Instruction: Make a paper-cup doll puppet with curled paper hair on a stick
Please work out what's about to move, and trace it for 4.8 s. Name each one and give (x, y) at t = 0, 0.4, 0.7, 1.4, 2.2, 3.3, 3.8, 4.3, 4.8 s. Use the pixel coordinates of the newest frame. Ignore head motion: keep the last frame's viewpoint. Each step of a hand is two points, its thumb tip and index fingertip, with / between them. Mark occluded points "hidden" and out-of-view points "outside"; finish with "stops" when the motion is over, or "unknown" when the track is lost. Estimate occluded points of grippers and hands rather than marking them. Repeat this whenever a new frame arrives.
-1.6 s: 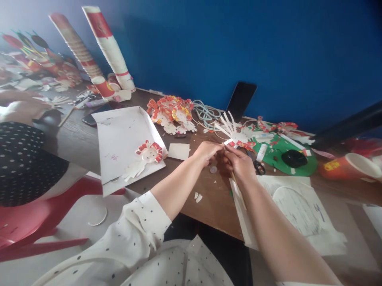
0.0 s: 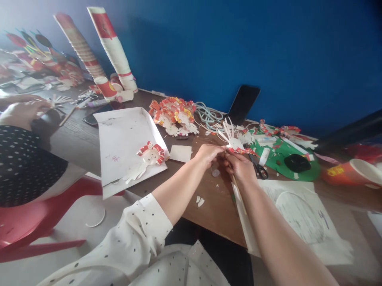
red and white paper doll with strip hair: (236, 145) (238, 143) (238, 144) (237, 145) (236, 143) (242, 144) (234, 143) (242, 136) (243, 140)
thin wooden stick: (236, 184) (236, 183) (235, 184) (235, 184) (236, 184) (247, 182) (245, 183) (240, 179) (238, 179)
left hand: (228, 146)/(225, 150) (226, 148)/(226, 151) (227, 150)/(226, 153) (227, 150)/(227, 149) (227, 148)/(226, 149) (220, 139)/(216, 142) (218, 143)/(219, 144) (227, 144)/(226, 146) (222, 148)/(222, 150)
right hand: (223, 153)/(224, 152) (224, 153)/(225, 153) (225, 155)/(224, 154) (225, 155)/(228, 152) (225, 155)/(227, 153) (231, 154)/(237, 152) (228, 157)/(229, 154) (229, 151)/(228, 145) (224, 156)/(224, 149)

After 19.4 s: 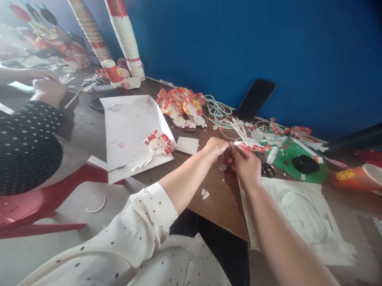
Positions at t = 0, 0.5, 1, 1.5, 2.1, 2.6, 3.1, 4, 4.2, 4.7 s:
right hand: (230, 149)/(231, 144) (232, 149)/(232, 144) (232, 148)/(233, 143) (234, 148)/(233, 145) (231, 149)/(231, 153) (231, 149)/(231, 150) (233, 149)/(235, 149) stops

